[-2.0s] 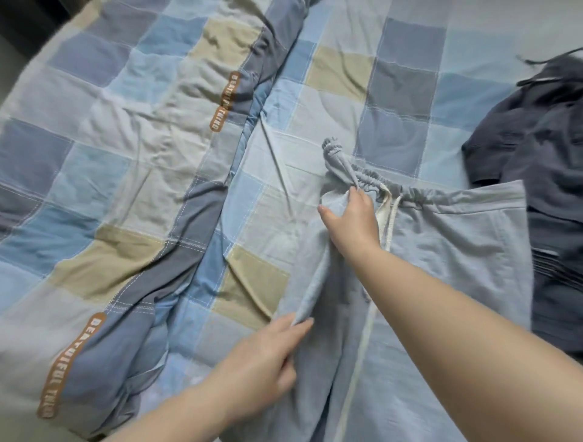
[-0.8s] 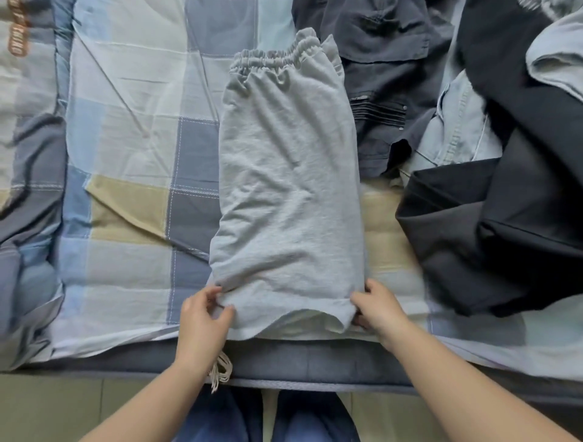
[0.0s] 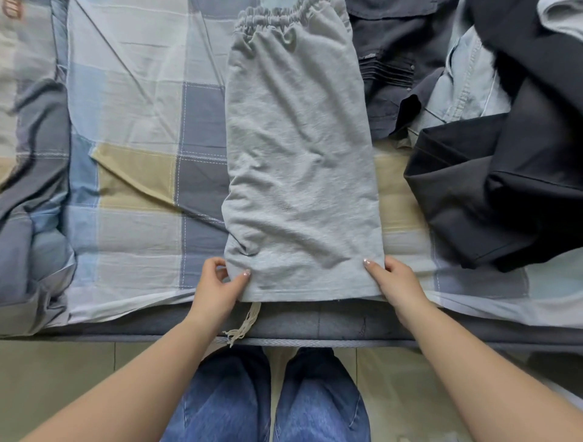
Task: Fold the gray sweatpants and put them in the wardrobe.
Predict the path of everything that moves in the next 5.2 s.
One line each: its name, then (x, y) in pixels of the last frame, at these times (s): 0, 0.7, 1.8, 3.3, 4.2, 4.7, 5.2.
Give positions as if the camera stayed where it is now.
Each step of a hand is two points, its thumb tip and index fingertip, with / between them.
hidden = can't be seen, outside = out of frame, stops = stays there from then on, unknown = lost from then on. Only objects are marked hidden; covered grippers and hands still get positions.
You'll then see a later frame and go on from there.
light gray drawstring sweatpants: (301, 159) (297, 187) (287, 105) (286, 107) hidden hidden hidden
left hand: (249, 270)/(236, 264) (236, 313)/(242, 320) (194, 40)/(196, 38) (250, 90)/(243, 110) unknown
right hand: (364, 258)/(361, 265) (367, 298)/(364, 306) (359, 12)/(354, 10) (313, 107)/(321, 103) unknown

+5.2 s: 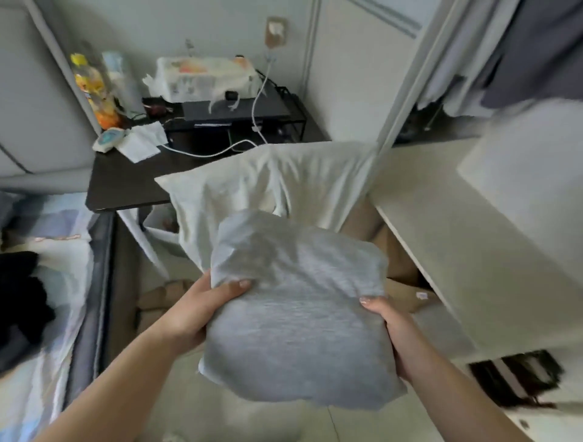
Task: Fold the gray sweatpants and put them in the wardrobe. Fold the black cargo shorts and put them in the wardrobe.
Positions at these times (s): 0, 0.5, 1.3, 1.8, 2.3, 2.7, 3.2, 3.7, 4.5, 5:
light gray drawstring sweatpants: (299, 312) (455, 291) (483, 227) (455, 233) (453, 229) (455, 211) (461, 195) (464, 193) (477, 188) (477, 188)
left hand: (254, 286)/(254, 263) (446, 253)/(419, 243) (475, 205)/(471, 208) (443, 214)/(429, 205) (445, 236)/(453, 218) (453, 214)/(455, 201) (459, 197)/(460, 185) (464, 194)/(466, 184) (470, 157)/(475, 151) (414, 114)/(413, 111)
right hand: (353, 308)/(342, 297) (496, 302)/(481, 295) (516, 242)/(514, 243) (473, 254)/(491, 260) (450, 239)/(465, 238) (455, 218)/(466, 219) (461, 200)/(471, 202) (465, 196)/(478, 196) (503, 164)/(512, 156) (445, 123)/(448, 110)

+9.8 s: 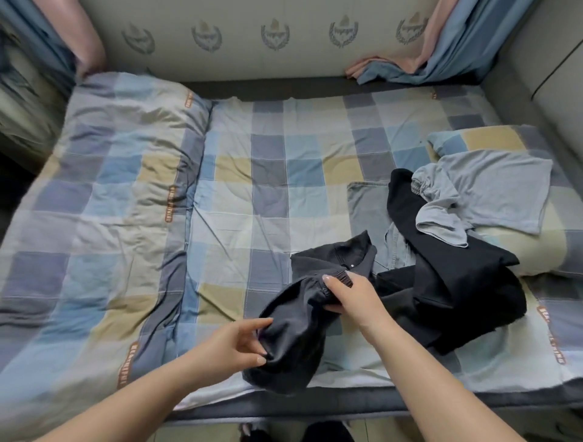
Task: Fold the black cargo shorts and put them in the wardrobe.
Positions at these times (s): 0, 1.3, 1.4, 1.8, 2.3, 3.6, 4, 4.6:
black cargo shorts: (305, 310) (284, 275) (279, 255) (270, 245) outside (211, 361) (242, 311) (241, 295)
left hand: (261, 362)/(273, 324) (160, 218)/(188, 200) (120, 200)/(154, 195) (64, 241)/(40, 186) outside (116, 267)/(126, 259) (187, 233)/(186, 222) (171, 290)/(178, 278)

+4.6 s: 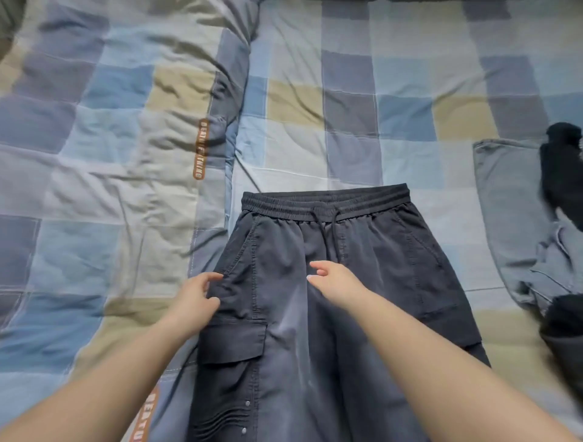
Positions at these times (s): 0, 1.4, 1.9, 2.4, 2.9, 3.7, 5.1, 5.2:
black cargo shorts: (328, 319) (413, 333) (402, 317) (415, 328) (417, 337) (447, 341) (397, 257) (398, 257)
left hand: (211, 302)/(220, 278) (490, 375)/(484, 328) (431, 396)/(425, 375) outside outside outside (352, 329)/(347, 326) (348, 327)/(350, 331)
right hand: (308, 275)/(309, 261) (444, 264)/(437, 234) (491, 392)/(486, 381) (502, 411)/(490, 417) (512, 437)/outside (555, 409)/(549, 395) (463, 301)/(467, 285) (459, 308)/(465, 287)

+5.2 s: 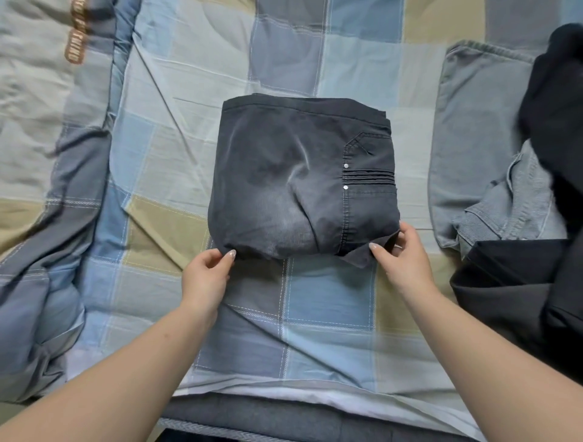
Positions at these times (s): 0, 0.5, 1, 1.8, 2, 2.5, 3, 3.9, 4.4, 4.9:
black cargo shorts: (305, 178) (306, 176) (310, 180) (308, 193) (302, 228) outside hidden hidden hidden hidden
left hand: (232, 252)/(233, 256) (262, 227)/(249, 202) (287, 214)/(273, 177) (269, 187)/(260, 179) (260, 205)/(252, 189) outside/(257, 377) unknown
right hand: (370, 245)/(384, 224) (361, 211)/(369, 174) (322, 217)/(331, 180) (354, 203)/(355, 203) (359, 229)/(356, 224) outside unknown

